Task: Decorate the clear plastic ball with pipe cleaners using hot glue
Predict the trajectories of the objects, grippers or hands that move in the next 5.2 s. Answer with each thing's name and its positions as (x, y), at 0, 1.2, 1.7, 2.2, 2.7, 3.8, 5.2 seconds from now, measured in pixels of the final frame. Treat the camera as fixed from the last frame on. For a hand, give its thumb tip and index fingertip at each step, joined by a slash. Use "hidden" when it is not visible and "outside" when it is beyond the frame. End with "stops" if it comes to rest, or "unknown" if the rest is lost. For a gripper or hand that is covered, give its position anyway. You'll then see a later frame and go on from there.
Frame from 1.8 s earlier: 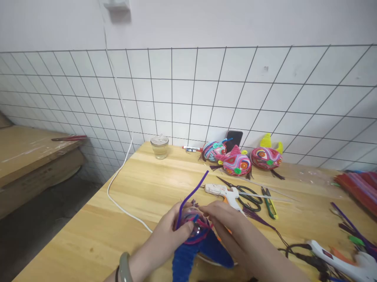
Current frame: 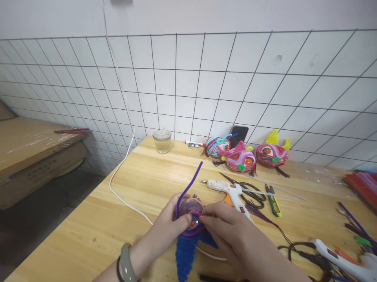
clear plastic ball with blue pipe cleaner fins: (191, 218) (189, 217) (188, 216) (189, 216) (188, 216) (183, 210) hidden
left hand: (194, 214)/(194, 199) (194, 217)/(193, 197) (193, 217)/(193, 197) (195, 217)/(193, 200) (194, 215)/(194, 201) (179, 191)/(185, 192) unknown
right hand: (209, 224)/(193, 223) (207, 236)/(195, 232) (204, 237)/(196, 235) (203, 237)/(195, 231) (209, 222)/(195, 219) (250, 186)/(247, 180) (236, 189)/(238, 208)

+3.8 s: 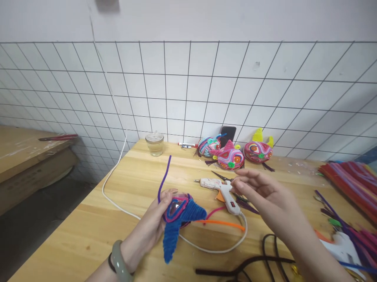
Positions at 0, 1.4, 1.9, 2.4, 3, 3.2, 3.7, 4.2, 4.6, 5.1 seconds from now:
clear plastic ball with blue pipe cleaner fins: (178, 209) hidden (175, 209) (178, 212) (181, 214) (182, 214) (182, 213) (181, 214) (181, 214) (184, 216)
pink pipe cleaner: (213, 211) (213, 211) (208, 213) (204, 199) (193, 212) (194, 213) (194, 214) (190, 212) stops
right hand: (235, 181)/(234, 176) (225, 185)/(228, 203) (215, 210)/(212, 218) (209, 202)/(209, 210) (203, 216)/(200, 223) (203, 217)/(201, 225) (203, 219)/(201, 226) (201, 215)/(188, 218) (202, 221)/(188, 215) (202, 221)/(193, 217)

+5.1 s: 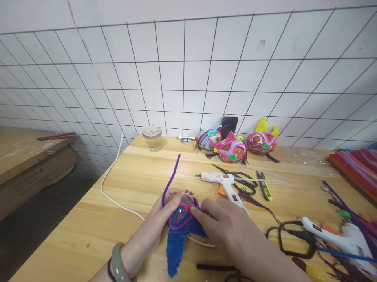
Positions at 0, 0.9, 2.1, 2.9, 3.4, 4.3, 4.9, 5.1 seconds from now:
left hand: (180, 196)/(184, 195) (186, 207)/(184, 194) (187, 206)/(184, 193) (187, 206)/(186, 195) (186, 204)/(186, 196) (185, 204)/(186, 197) (189, 209)/(183, 192) (187, 210)/(182, 190)
right hand: (202, 217)/(192, 213) (199, 217)/(190, 219) (197, 218)/(191, 226) (199, 219)/(196, 228) (200, 218)/(192, 220) (200, 219)/(190, 217) (201, 218)/(191, 222) (199, 215)/(195, 219)

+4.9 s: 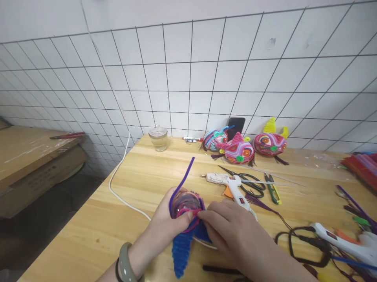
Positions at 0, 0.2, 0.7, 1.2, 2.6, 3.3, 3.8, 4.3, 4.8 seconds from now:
clear plastic ball with blue pipe cleaner fins: (187, 210) (186, 208) (186, 208) (187, 208) (187, 206) (188, 204) (187, 206) (191, 203) (195, 204)
pink pipe cleaner: (195, 213) (197, 212) (197, 213) (198, 213) (198, 238) (198, 233) (192, 232) (199, 230) (205, 229)
left hand: (196, 210)/(189, 192) (194, 211)/(188, 191) (192, 214)/(186, 190) (192, 214)/(185, 191) (194, 210)/(182, 190) (193, 203)/(187, 190) (193, 202)/(184, 189) (189, 201)/(187, 187) (188, 203)/(186, 189)
right hand: (208, 219)/(198, 223) (206, 216)/(202, 220) (203, 216)/(201, 222) (205, 216)/(204, 227) (204, 215)/(202, 230) (203, 211)/(203, 225) (202, 216)/(197, 227) (208, 206)/(206, 218) (210, 203)/(207, 215)

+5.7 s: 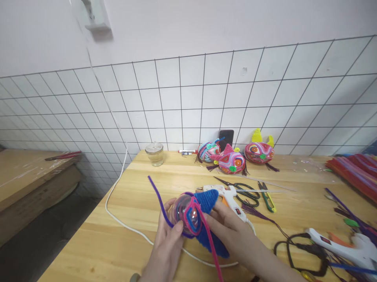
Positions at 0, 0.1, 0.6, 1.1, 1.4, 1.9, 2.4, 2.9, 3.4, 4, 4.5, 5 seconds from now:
clear plastic ball with blue pipe cleaner fins: (188, 214) (191, 214) (209, 227) (199, 231) (195, 226) (191, 222) (191, 220) (188, 221) (188, 218) (179, 211) (168, 204) (166, 201)
white hot glue gun with white cord: (226, 194) (226, 194) (226, 194) (226, 194) (226, 194) (226, 194) (226, 194) (226, 194) (226, 194) (226, 194) (224, 194) (232, 171)
pink pipe cleaner: (209, 233) (214, 231) (235, 244) (225, 251) (210, 231) (196, 223) (194, 222) (191, 224) (187, 230) (172, 213) (149, 209) (159, 208)
left hand: (180, 217)/(180, 199) (190, 233)/(182, 197) (195, 233)/(195, 206) (204, 243)/(200, 211) (197, 230)/(193, 208) (189, 221)/(190, 206) (193, 226)/(189, 204) (192, 224)/(187, 204) (189, 222)/(183, 202) (171, 210)/(175, 202) (157, 201)/(167, 193) (157, 201)/(163, 188)
right hand: (198, 211)/(190, 205) (201, 209)/(190, 204) (218, 229)/(201, 225) (205, 236)/(193, 239) (210, 217)/(203, 215) (201, 222)/(197, 229) (201, 222)/(195, 230) (199, 231)/(192, 232) (193, 244)/(184, 250) (218, 224)/(227, 245) (229, 208)/(237, 211) (231, 185)/(232, 190)

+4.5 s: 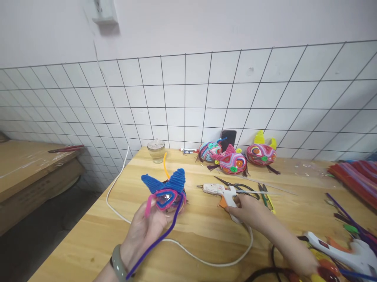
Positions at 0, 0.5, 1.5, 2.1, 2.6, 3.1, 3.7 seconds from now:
clear plastic ball with blue pipe cleaner fins: (168, 200) (167, 197) (157, 192) (165, 196) stops
white hot glue gun with white cord: (224, 193) (233, 171) (216, 202) (210, 207) (204, 212) (205, 211) (206, 209)
pink pipe cleaner: (150, 204) (160, 204) (154, 188) (172, 197) (178, 195) (176, 192) (176, 191)
left hand: (158, 196)/(168, 189) (158, 196)/(165, 184) (149, 190)/(154, 182) (160, 196)/(159, 180) (164, 196)/(163, 185) stops
right hand: (228, 207)/(236, 211) (231, 185)/(232, 190) (211, 217)/(204, 227) unknown

